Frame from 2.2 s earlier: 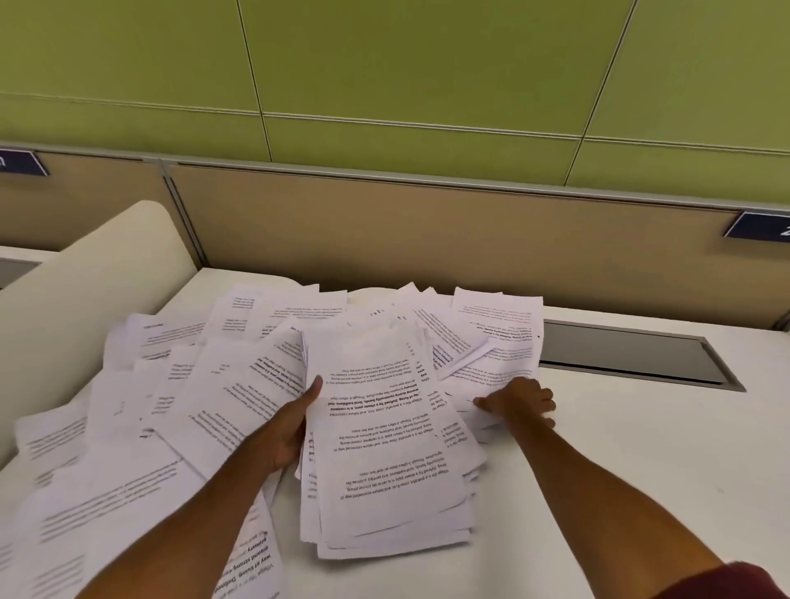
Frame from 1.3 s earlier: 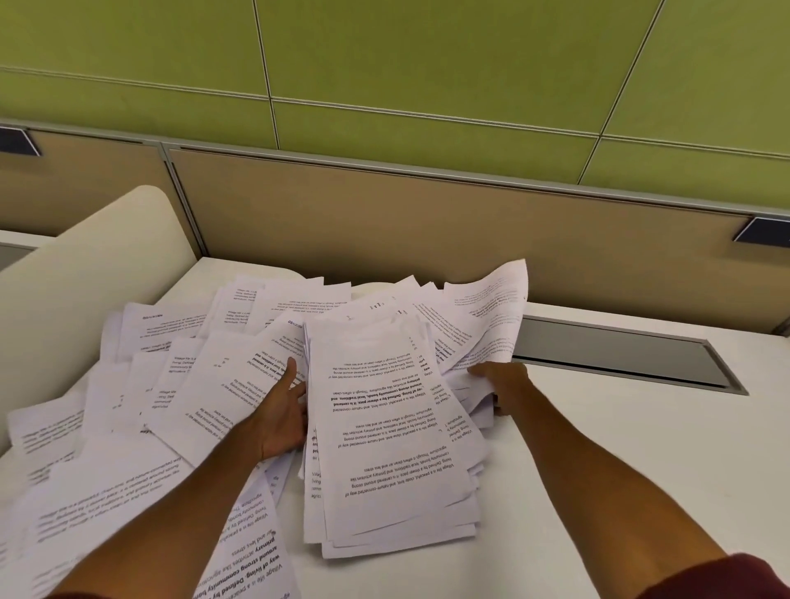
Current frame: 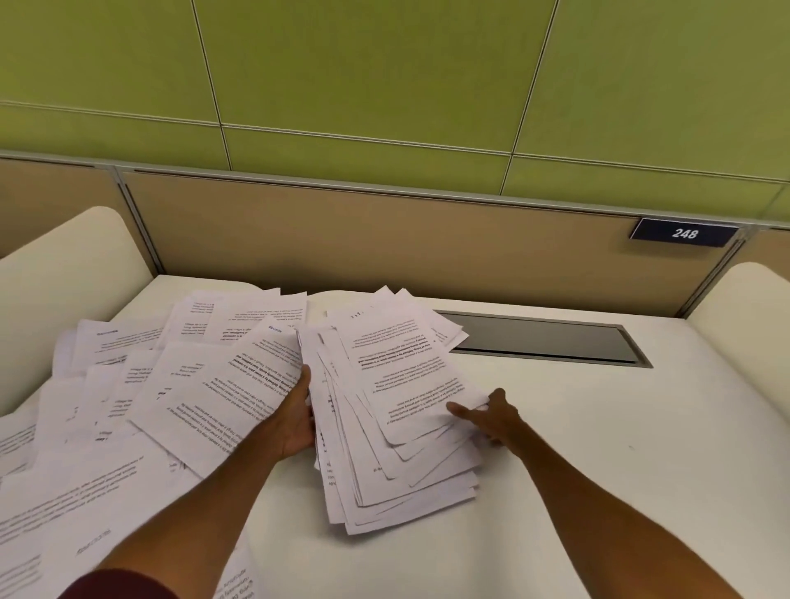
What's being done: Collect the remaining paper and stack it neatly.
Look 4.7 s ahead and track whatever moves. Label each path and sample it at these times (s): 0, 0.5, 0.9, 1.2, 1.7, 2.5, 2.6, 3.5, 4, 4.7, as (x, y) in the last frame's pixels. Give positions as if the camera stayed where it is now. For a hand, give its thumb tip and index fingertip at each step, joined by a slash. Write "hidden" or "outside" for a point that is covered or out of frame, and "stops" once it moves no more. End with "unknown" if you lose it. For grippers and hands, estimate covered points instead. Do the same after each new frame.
thick stack of printed paper: (395, 445) (383, 430) (385, 417) (403, 327) (422, 305) (399, 357) (397, 358) (481, 388) (472, 398) (502, 403)
few loose printed sheets: hidden hidden hidden hidden hidden hidden hidden (359, 414) (354, 392) (369, 382)
left hand: (313, 366)/(345, 379) (327, 385)/(336, 390) (336, 419)/(321, 388) (354, 356)/(342, 329) (370, 337)/(350, 313) (361, 382)/(335, 361) (362, 386)/(335, 365) (366, 377)/(369, 380) (357, 409)/(356, 403) (357, 393)/(330, 396)
right hand: (449, 408)/(487, 403) (416, 446)/(435, 403) (423, 407)/(452, 388) (430, 346)/(431, 325) (440, 333)/(445, 317) (420, 355)/(423, 354) (415, 358)/(416, 355) (490, 381)/(482, 372) (476, 395)/(475, 388) (509, 411)/(511, 395)

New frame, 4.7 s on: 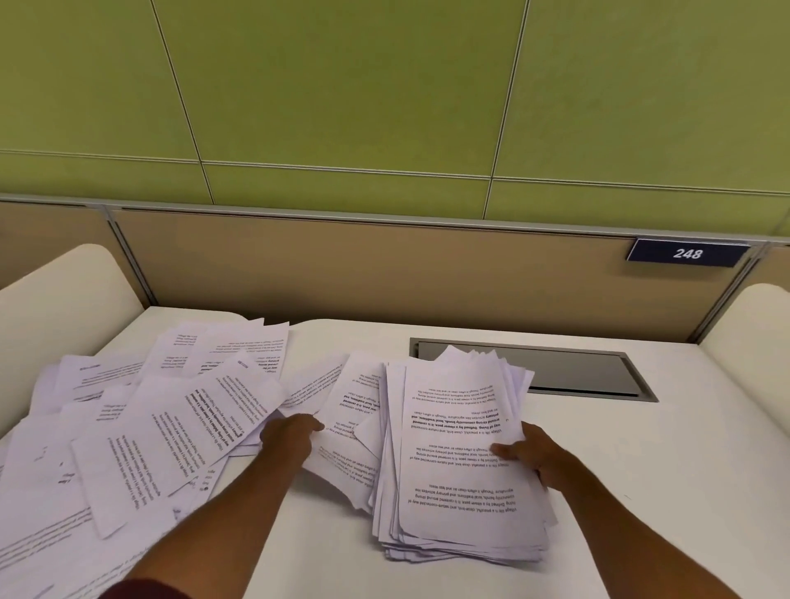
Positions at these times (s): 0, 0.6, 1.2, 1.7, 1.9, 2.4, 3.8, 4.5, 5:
thick stack of printed paper: (459, 455) (489, 473) (489, 473) (477, 452) (474, 451) (478, 321) (485, 333) (485, 328) (481, 336)
few loose printed sheets: (339, 420) (338, 327) (452, 448) (445, 464) (444, 471) hidden hidden hidden hidden
left hand: (325, 433)/(299, 435) (294, 354)/(284, 338) (400, 462)/(380, 423) (432, 468)/(394, 396) (426, 454)/(385, 395) (402, 334)/(376, 308) (406, 361)/(394, 348) (422, 334)/(400, 347) (430, 366)/(406, 351)
right hand: (489, 453)/(492, 435) (538, 390)/(504, 422) (509, 422)/(504, 423) (487, 438)/(489, 430) (487, 442)/(484, 427) (492, 346)/(494, 332) (516, 313)/(509, 310) (491, 334)/(503, 311) (488, 350)/(499, 335)

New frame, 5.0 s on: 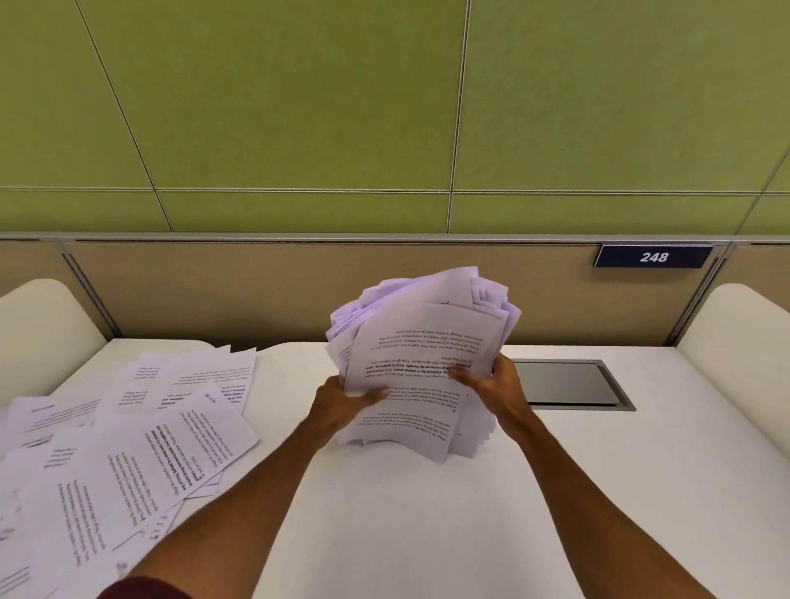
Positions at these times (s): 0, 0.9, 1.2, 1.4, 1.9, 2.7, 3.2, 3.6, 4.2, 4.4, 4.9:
thick stack of printed paper: (417, 364) (420, 358) (415, 361) (420, 362) (420, 365) (422, 364) (414, 405) (376, 505) (345, 510) stops
large bunch of printed sheets: (37, 531) (37, 531) (37, 531) (37, 531) (37, 531) (37, 531) (37, 531) (37, 531) (37, 531) (37, 531) outside
left hand: (391, 390)/(367, 375) (388, 344)/(378, 353) (388, 356)/(373, 344) (387, 363)/(376, 353) (386, 356)/(360, 327) (390, 353)/(383, 349) (377, 402)/(372, 389) (332, 497)/(327, 479) (136, 527)/(140, 540) (37, 582)/(21, 583) outside
right hand: (450, 370)/(462, 353) (454, 364)/(465, 352) (450, 369)/(463, 349) (450, 374)/(458, 357) (461, 383)/(463, 360) (457, 388)/(461, 364) (451, 396)/(448, 392) (457, 423)/(433, 481) (394, 512)/(411, 483) (384, 525)/(401, 485) (325, 549)/(349, 515)

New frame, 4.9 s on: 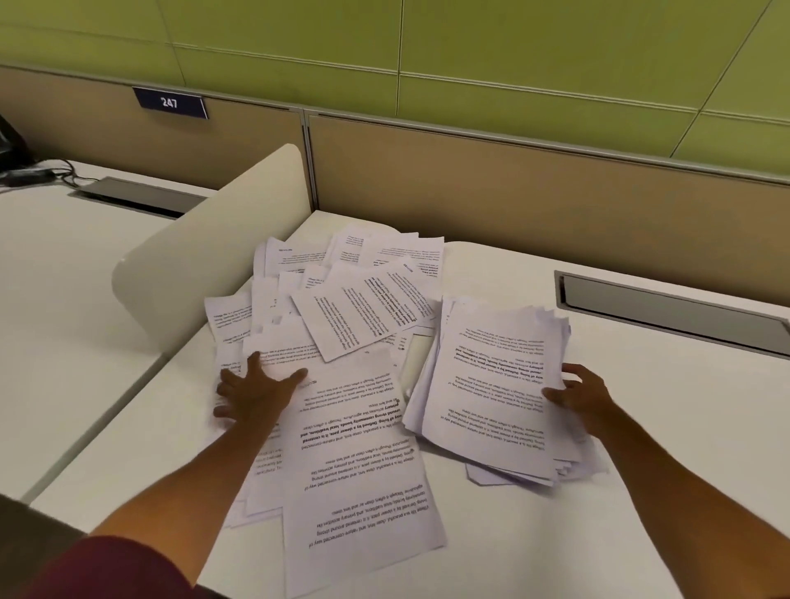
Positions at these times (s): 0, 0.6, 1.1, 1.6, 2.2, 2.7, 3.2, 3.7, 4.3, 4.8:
thick stack of printed paper: (496, 389) (496, 389) (496, 389) (496, 389) (496, 389) (496, 389) (496, 389) (496, 389) (496, 389) (456, 403)
large bunch of printed sheets: (315, 432) (316, 427) (311, 422) (308, 369) (399, 443) (372, 446) (384, 416) (451, 375) (503, 408) (488, 409)
single printed sheet: (364, 306) (364, 306) (357, 302) (352, 254) (442, 311) (463, 311) (469, 303) (504, 291) (572, 267) (572, 267)
left hand: (307, 375)/(254, 357) (279, 379)/(250, 377) (280, 377)/(268, 349) (263, 330)/(261, 310) (362, 408)/(367, 389) (341, 383)/(330, 370) (339, 367)/(337, 353) (382, 315)/(390, 306) (434, 360)/(408, 344) (413, 326)/(360, 298)
right hand: (541, 389)/(553, 374) (549, 354)/(531, 376) (525, 366)/(525, 370) (516, 383)/(524, 373) (519, 365)/(513, 371) (503, 398)/(528, 379) (509, 389)/(529, 366) (538, 387)/(549, 362) (554, 345)/(544, 363) (520, 391)/(526, 366)

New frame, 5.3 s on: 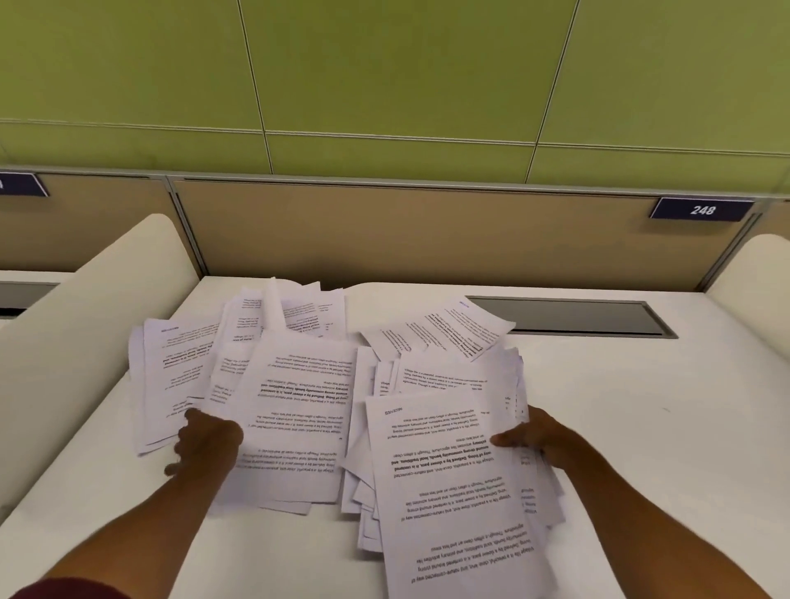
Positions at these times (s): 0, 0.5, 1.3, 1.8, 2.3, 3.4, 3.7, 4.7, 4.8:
thick stack of printed paper: (451, 457) (458, 456) (500, 347) (518, 311) (522, 315) (517, 311) (540, 325) (524, 296) (525, 297)
single printed sheet: (438, 333) (460, 334) (521, 225) (536, 161) (524, 196) (531, 75) (446, 237) (469, 367) (455, 372)
small bunch of printed sheets: (290, 420) (321, 397) stops
left hand: (232, 435)/(197, 418) (406, 413)/(391, 416) (437, 350)/(415, 334) (453, 301)/(421, 284) (453, 308)/(424, 291) (504, 153)/(493, 116) (453, 324)/(442, 311) (448, 316)/(400, 297) (437, 327)/(403, 318)
right hand: (492, 446)/(491, 422) (495, 431)/(488, 420) (524, 350)/(518, 329) (526, 315)/(528, 296) (521, 328)/(521, 308) (518, 326)/(522, 309) (519, 326)/(524, 311) stops

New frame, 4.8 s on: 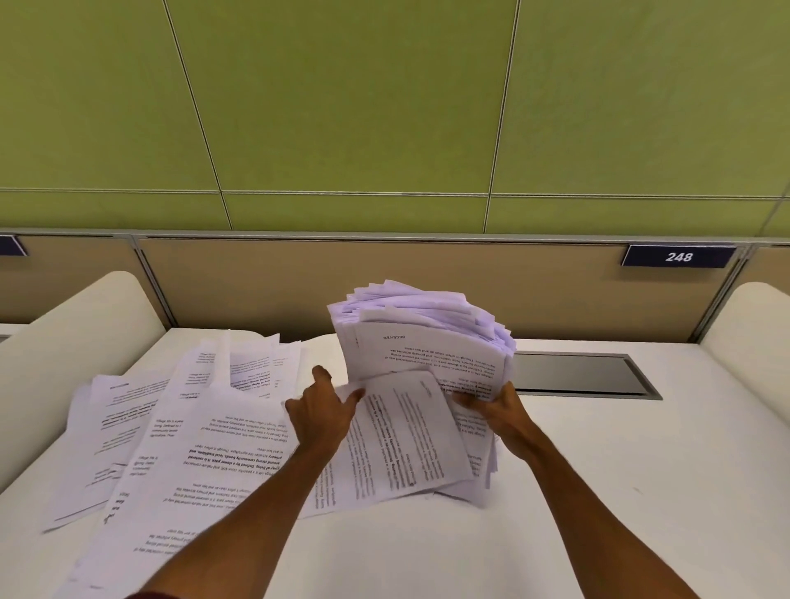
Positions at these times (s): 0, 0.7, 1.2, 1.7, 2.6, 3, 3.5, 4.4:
thick stack of printed paper: (430, 371) (457, 451) (444, 504) (437, 440) (389, 449) (367, 507) (339, 497) (335, 500)
single printed sheet: (389, 442) (348, 542) (414, 501) (422, 445) (375, 439) (358, 497) stops
small bunch of printed sheets: (197, 482) (197, 482) (197, 482) (197, 482) (197, 482) (197, 482) (154, 496) (115, 447)
left hand: (368, 392)/(334, 381) (353, 474)/(348, 467) (380, 472)/(368, 459) (389, 439)/(382, 426) (340, 402)/(331, 405) (261, 449)/(266, 446) (184, 452)/(140, 439) (158, 408)/(157, 399)
right hand: (454, 398)/(461, 373) (472, 450)/(474, 434) (491, 433)/(471, 448) (481, 435)/(477, 411) (423, 424)/(421, 404) (398, 473)/(401, 456) (364, 470)/(377, 457) (356, 473)/(368, 456)

